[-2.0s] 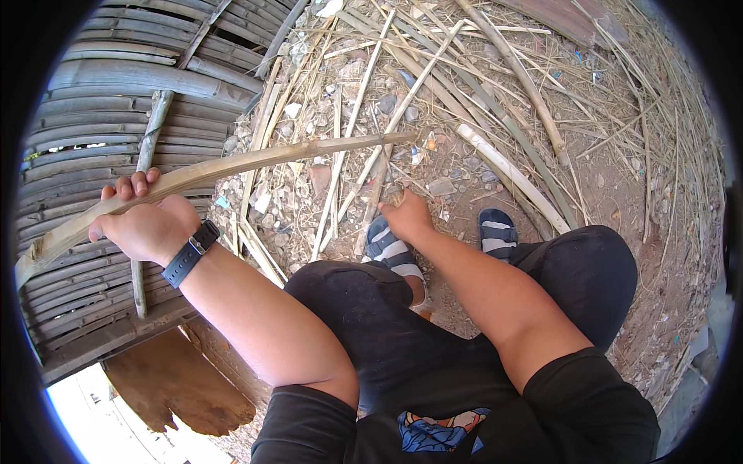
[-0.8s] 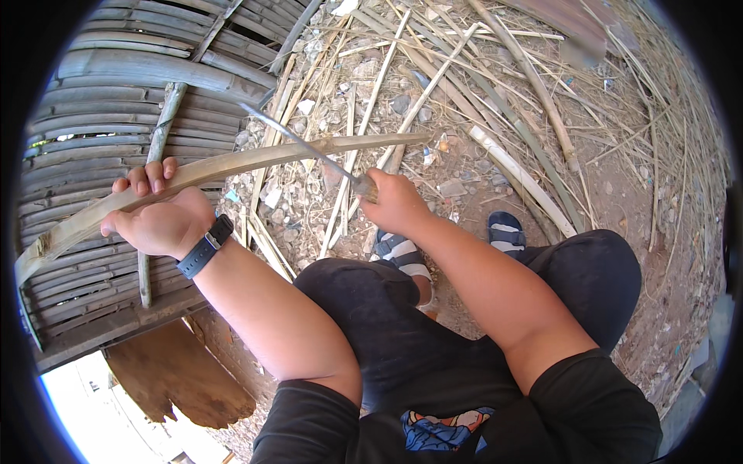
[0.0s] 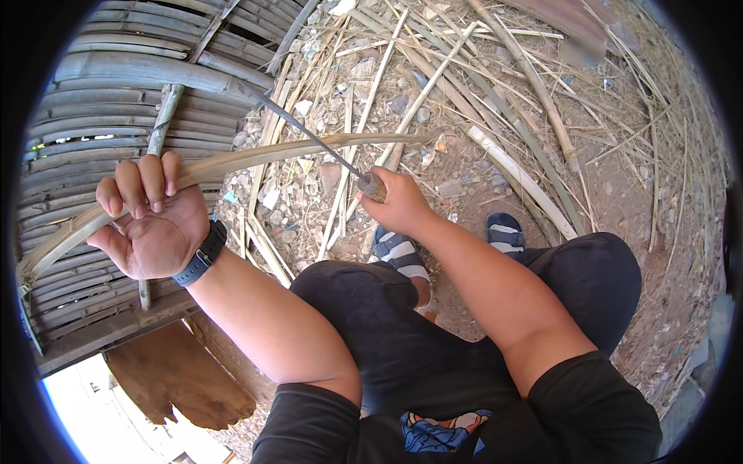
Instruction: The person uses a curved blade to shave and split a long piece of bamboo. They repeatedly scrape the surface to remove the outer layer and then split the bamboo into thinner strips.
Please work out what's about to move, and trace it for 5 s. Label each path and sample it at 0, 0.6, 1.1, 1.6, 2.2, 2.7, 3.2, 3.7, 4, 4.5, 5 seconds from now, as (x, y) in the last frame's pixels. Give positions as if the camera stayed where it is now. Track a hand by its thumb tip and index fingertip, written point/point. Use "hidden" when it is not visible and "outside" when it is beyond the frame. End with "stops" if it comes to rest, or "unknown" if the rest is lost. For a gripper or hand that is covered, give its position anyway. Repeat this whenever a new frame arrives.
curved machete with wooden handle: (325, 147) (385, 138) (374, 134) (359, 133) (340, 129) (330, 134) (332, 138) (366, 148) (391, 152) (371, 148) (398, 149)
tan bamboo strip with knobby node: (221, 165) (220, 161) (225, 173) (224, 179) (233, 171) (231, 166) (229, 166) (230, 165) (226, 171) (222, 169) (203, 174)
left hand: (83, 243)/(114, 212) (85, 237)/(114, 210) (89, 284)/(124, 231) (87, 280)/(127, 243) (81, 263)/(123, 235) (77, 245)/(121, 224) (80, 210)/(118, 209) (82, 200)/(118, 201) (89, 198)/(119, 201) (87, 195)/(117, 195) (85, 225)/(123, 196)
right hand: (368, 199)/(373, 180) (381, 190)/(396, 179) (379, 186)/(397, 173) (383, 191)/(393, 175) (369, 198)/(381, 181) (363, 200)/(371, 185) (365, 204)/(374, 190) (390, 204)/(399, 191) (397, 209)/(406, 196) (392, 205)/(400, 192) (399, 204)/(407, 197)

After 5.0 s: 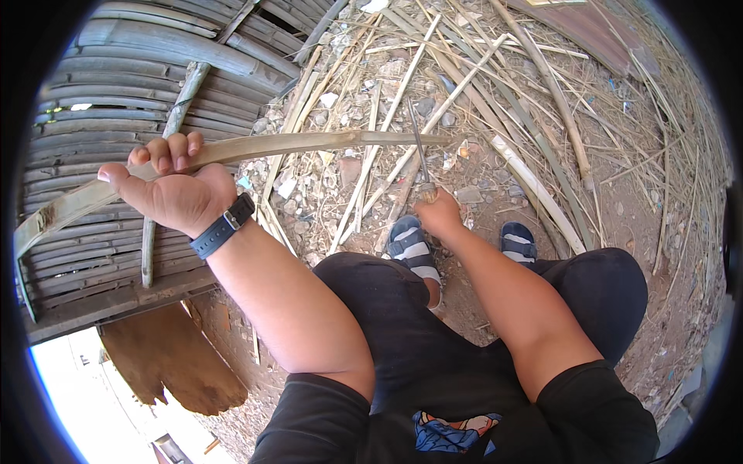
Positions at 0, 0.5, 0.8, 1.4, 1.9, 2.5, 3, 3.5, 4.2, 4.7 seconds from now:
curved machete with wooden handle: (419, 151) (365, 86) outside outside outside (484, 10) (433, 47) (431, 35) (631, 36) (643, 72)
tan bamboo strip with knobby node: (232, 150) (133, 156) (146, 113) (177, 35) hidden (363, 35) (367, 91) (394, 109) (344, 111) (223, 284)
left hand: (99, 188)/(144, 163) (118, 194)/(176, 132) (122, 161)/(201, 96) (130, 92)/(245, 22) unknown
right hand: (416, 205)/(424, 199) (377, 159)/(387, 149) (441, 103)/(457, 91) (539, 96)/(559, 97) (580, 88)/(589, 89) (602, 117)/(616, 94) (557, 106)/(565, 87) (539, 105)/(542, 86) (606, 78)/(612, 83) (617, 90)/(624, 101)

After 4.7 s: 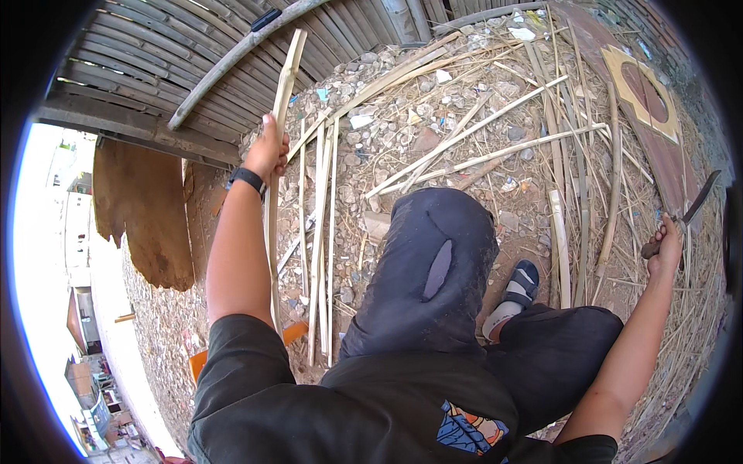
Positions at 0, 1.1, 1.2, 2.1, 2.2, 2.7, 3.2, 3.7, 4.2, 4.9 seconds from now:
curved machete with wooden handle: (690, 213) (653, 161) (644, 154) (352, 95) (342, 100) (334, 108) (340, 130) (404, 119) (598, 113) (611, 135)
tan bamboo strip with knobby node: (274, 157) (295, 211) (295, 211) hidden hidden hidden hidden hidden hidden hidden
long green bamboo slat with white inner face: (377, 86) (377, 86) (377, 86) (372, 81) (371, 84) (363, 94) (371, 119) (392, 88) (392, 88) (382, 129)
left hand: (267, 114)/(286, 142) (370, 219)/(367, 224) (377, 208)/(376, 215) (351, 114)/(334, 129) (335, 114)/(318, 129) (327, 118)/(309, 122) (326, 141)/(307, 145) (398, 120)/(402, 134) (540, 178)/(541, 159) (362, 143)/(355, 136)
right hand: (665, 214)/(665, 224) (632, 186)/(635, 194) (627, 178)/(628, 186) (591, 196)/(593, 187) (612, 202)/(614, 196) (620, 195)/(617, 194) (628, 195)/(624, 193) (575, 177)/(567, 189) (565, 139)/(553, 150) (615, 173)/(617, 186)

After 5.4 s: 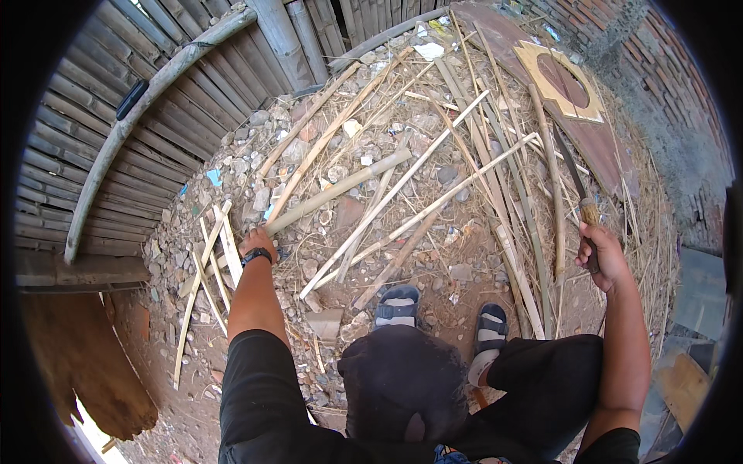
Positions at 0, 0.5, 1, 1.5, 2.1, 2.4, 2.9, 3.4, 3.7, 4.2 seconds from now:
curved machete with wooden handle: (578, 186) (581, 180) (609, 173) (630, 164) (675, 186) (693, 175) (716, 206) (709, 216) (711, 223) (670, 173)
long green bamboo slat with white inner face: (296, 213) (283, 203) (231, 50) outside (585, 53) (648, 90) (703, 220) (692, 233) (627, 151) (541, 141)
left hand: (272, 244)/(258, 228) (260, 227)/(252, 223) (244, 60)/(236, 65) (525, 46)/(507, 30) (558, 183)/(548, 166) (579, 211)/(571, 185) (602, 230)/(600, 210) (580, 245)/(572, 217) (568, 187)/(558, 158) (482, 203)/(455, 198)
right hand: (584, 223)/(586, 235) (588, 220)/(589, 232) (608, 220)/(607, 231) (616, 233)/(609, 233) (646, 252)/(635, 245) (659, 234)/(651, 221) (679, 233)/(681, 230) (681, 230)/(675, 232) (689, 243)/(676, 235) (649, 250)/(649, 239)

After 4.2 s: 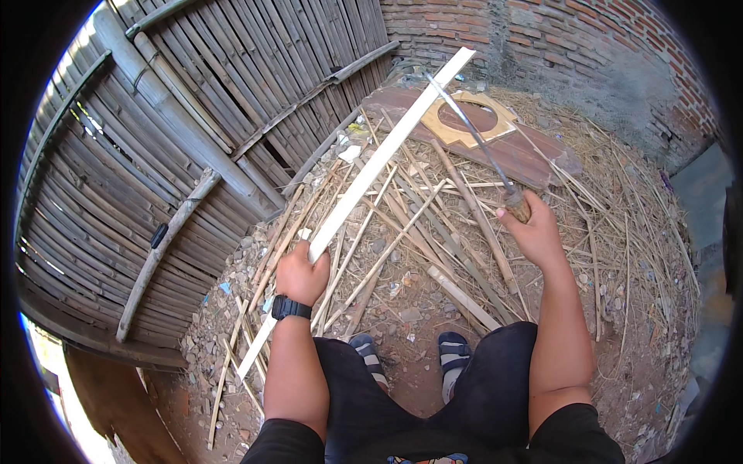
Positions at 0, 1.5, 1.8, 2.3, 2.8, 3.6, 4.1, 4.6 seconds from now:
curved machete with wooden handle: (478, 142) (378, 230) (418, 179) (367, 238) (390, 213) (392, 224) (424, 186) (458, 169)
long green bamboo slat with white inner face: (346, 204) (360, 223) (352, 227) (367, 226) (362, 237) (373, 234) (367, 239) (363, 227)
left hand: (319, 254)/(308, 257) (335, 264)/(324, 268) (332, 263)/(321, 266) (342, 265)/(330, 268) (335, 267)/(323, 268) (334, 269)/(324, 270) (337, 274)/(324, 276) (332, 267)/(319, 271)
right hand: (492, 217)/(505, 207) (449, 247)/(451, 225) (463, 233)/(470, 222) (441, 246)/(446, 231) (449, 241)/(456, 224) (457, 245)/(463, 230) (467, 234)/(472, 220) (478, 224)/(482, 211)

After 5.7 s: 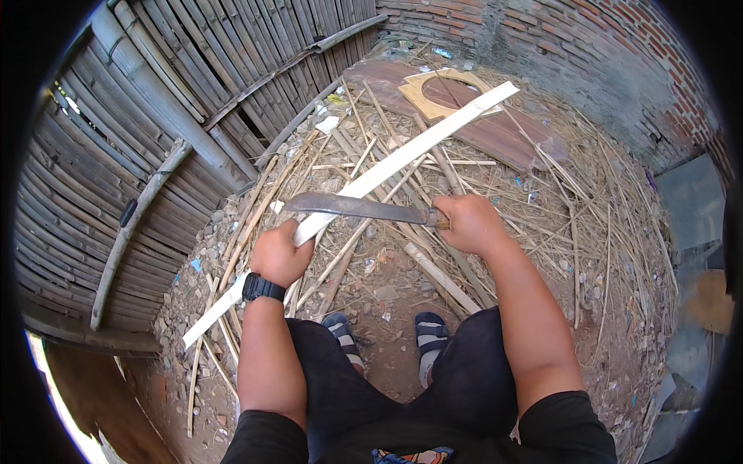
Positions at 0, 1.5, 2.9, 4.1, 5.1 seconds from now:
curved machete with wooden handle: (369, 209) (453, 139) (442, 152) (379, 201) (466, 132)
left hand: (308, 239)/(296, 238) (325, 246)/(314, 251) (320, 241)/(309, 246) (308, 236)/(295, 238) (307, 232)/(295, 234)
right hand: (443, 223)/(444, 204) (464, 200)/(470, 188) (477, 204)/(481, 192) (453, 224)/(453, 204) (477, 199)/(480, 190)

